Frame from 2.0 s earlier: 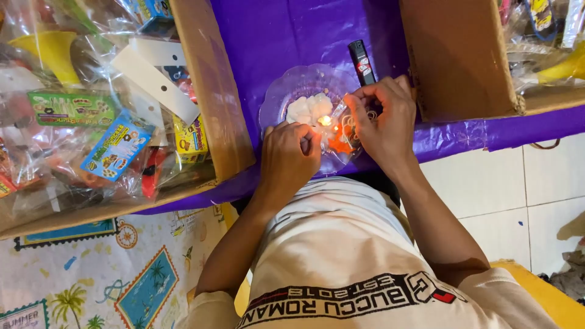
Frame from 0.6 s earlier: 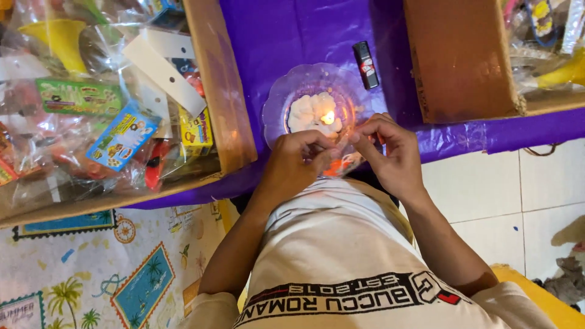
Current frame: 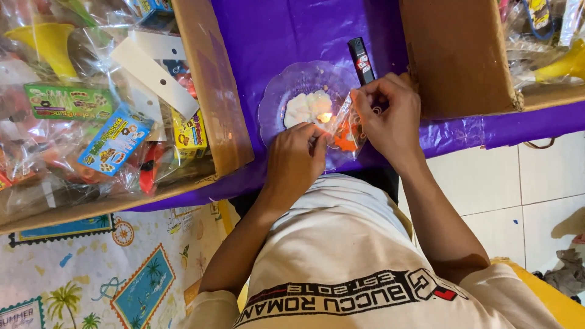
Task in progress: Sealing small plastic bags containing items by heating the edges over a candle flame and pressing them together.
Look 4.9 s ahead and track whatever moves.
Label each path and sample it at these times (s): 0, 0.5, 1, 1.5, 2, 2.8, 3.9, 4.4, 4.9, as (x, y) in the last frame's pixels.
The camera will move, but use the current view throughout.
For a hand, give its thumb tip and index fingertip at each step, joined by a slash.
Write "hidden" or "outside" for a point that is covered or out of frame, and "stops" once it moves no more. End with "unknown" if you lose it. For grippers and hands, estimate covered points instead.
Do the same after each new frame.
small clear plastic bag with orange toy and white string: (346, 132) (340, 135) (345, 145) (342, 133) (335, 141) (341, 162) (320, 154) (321, 149) (333, 152)
left hand: (327, 136)/(326, 142) (319, 137)/(314, 149) (324, 152)/(318, 163) (322, 135)/(313, 147) (314, 142)/(310, 157) (335, 152)/(332, 152) (303, 136)/(304, 129) (300, 125)/(305, 120) (310, 126)/(303, 122)
right hand: (355, 96)/(357, 98) (346, 100)/(350, 103) (350, 112)/(355, 114) (348, 94)/(354, 99) (342, 105)/(347, 111) (343, 139)/(348, 145) (355, 146)/(351, 148) (348, 142)/(347, 155) (362, 149)/(362, 164)

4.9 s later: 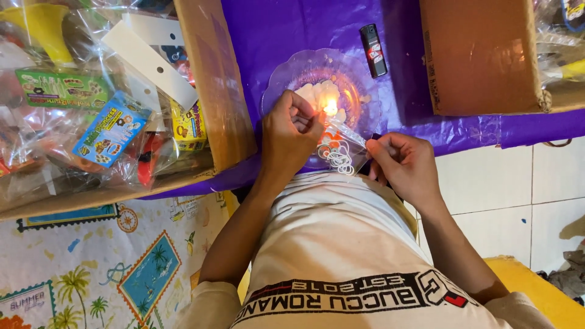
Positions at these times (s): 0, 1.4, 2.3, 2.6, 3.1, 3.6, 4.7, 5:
small clear plastic bag with orange toy and white string: (338, 146) (337, 152) (350, 127) (344, 128) (333, 134) (351, 129) (335, 146) (340, 155)
left hand: (315, 119)/(308, 114) (312, 130)/(323, 125) (322, 118)/(317, 129) (316, 120)/(312, 132) (305, 129)/(301, 140) (322, 122)/(315, 132) (306, 144)/(304, 150) (339, 147)/(334, 125)
right hand: (369, 145)/(368, 159) (372, 134)/(370, 139) (376, 86)/(382, 94) (367, 89)/(374, 98) (353, 99)/(363, 107) (376, 90)/(381, 99) (351, 105)/(360, 115) (350, 120)/(354, 129)

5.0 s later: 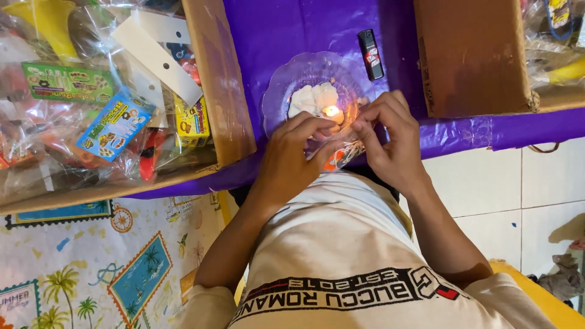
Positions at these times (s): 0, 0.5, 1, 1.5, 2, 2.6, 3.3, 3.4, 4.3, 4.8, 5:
small clear plastic bag with orange toy and white string: (341, 153) (341, 157) (346, 156) (345, 152) (345, 147) (353, 150) (341, 143) (340, 143) (340, 155) stops
left hand: (340, 145)/(335, 124) (343, 139)/(343, 137) (346, 142)/(347, 132) (335, 149)/(343, 118) (339, 143)/(334, 115) (341, 142)/(343, 140) (325, 130)/(320, 141) (325, 132)/(318, 143) (327, 149)/(320, 148) (339, 135)/(338, 135) (339, 133)/(343, 134)
right hand: (350, 118)/(355, 128) (350, 135)/(351, 142) (349, 131)/(354, 130) (350, 132)/(355, 126) (354, 129)/(359, 115) (365, 119)/(364, 121) (348, 106)/(353, 111) (346, 107)/(351, 112) (342, 123)/(351, 129) (339, 138)/(344, 140) (340, 136)/(343, 139)

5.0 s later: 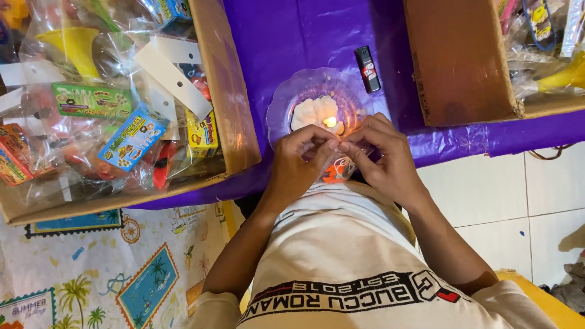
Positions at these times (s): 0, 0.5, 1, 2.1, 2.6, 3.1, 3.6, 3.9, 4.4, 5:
small clear plastic bag with orange toy and white string: (337, 166) (343, 165) (351, 140) (337, 143) (346, 159) (338, 169) (331, 154) (325, 151) (330, 153) (341, 154)
left hand: (337, 142)/(341, 144) (342, 152)/(341, 147) (331, 141)/(327, 147) (314, 143)/(310, 156) (322, 151)/(314, 147) (338, 158)/(335, 153) (317, 143)/(315, 141) (306, 132)/(310, 134) (306, 122)/(303, 135) (322, 131)/(319, 142)
right hand: (339, 145)/(342, 148) (349, 142)/(351, 140) (366, 101)/(368, 107) (348, 109)/(354, 115) (355, 129)/(357, 131) (345, 147)/(350, 147) (353, 140)/(356, 131) (356, 141)/(353, 149) (355, 140)/(355, 154) (372, 152)/(374, 166)

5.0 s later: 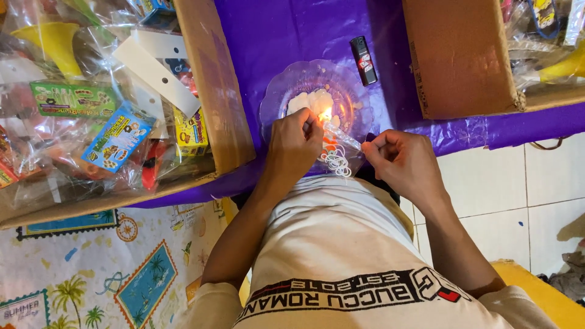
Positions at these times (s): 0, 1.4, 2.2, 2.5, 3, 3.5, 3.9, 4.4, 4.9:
small clear plastic bag with orange toy and white string: (336, 150) (328, 153) (338, 155) (336, 152) (340, 151) (341, 151) (328, 156) (323, 170) (330, 158)
left hand: (316, 127)/(314, 138) (305, 129)/(303, 142) (314, 131)/(313, 142) (310, 129)/(309, 142) (312, 128)/(312, 141) (313, 128)/(313, 140) (307, 133)/(311, 149) (312, 147)/(315, 156) (311, 140)/(313, 149)
right hand: (368, 148)/(370, 162) (359, 144)/(362, 156) (373, 149)/(374, 158) (368, 144)/(369, 153) (371, 142)/(372, 152) (370, 140)/(373, 150) (357, 139)/(358, 134) (323, 145)/(322, 148) (345, 153)/(343, 148)

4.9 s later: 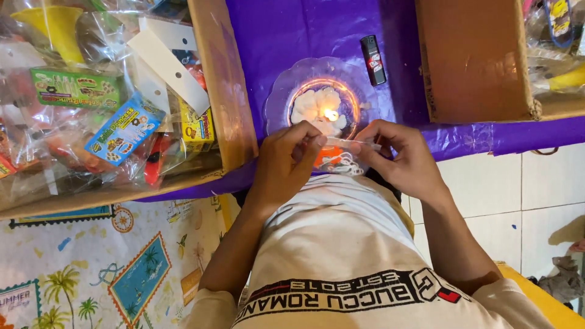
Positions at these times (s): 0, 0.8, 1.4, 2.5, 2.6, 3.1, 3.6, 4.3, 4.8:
small clear plastic bag with orange toy and white string: (338, 155) (351, 132) (337, 138) (343, 150) (346, 156) (340, 163) (336, 170) (335, 159) (347, 165)
left hand: (320, 137)/(321, 146) (320, 125)/(318, 137) (306, 132)/(305, 146) (319, 152)/(305, 155) (337, 150)/(320, 141) (338, 147)/(337, 135) (334, 151)/(340, 147) (328, 146)/(330, 139) (333, 144)/(345, 139)
right hand: (353, 152)/(351, 146) (380, 105)/(375, 104) (358, 109)/(361, 108) (358, 114)/(361, 121) (355, 124)/(360, 128) (347, 138)/(349, 140) (343, 140)/(347, 135) (343, 139)/(347, 133) (349, 137)/(350, 126)

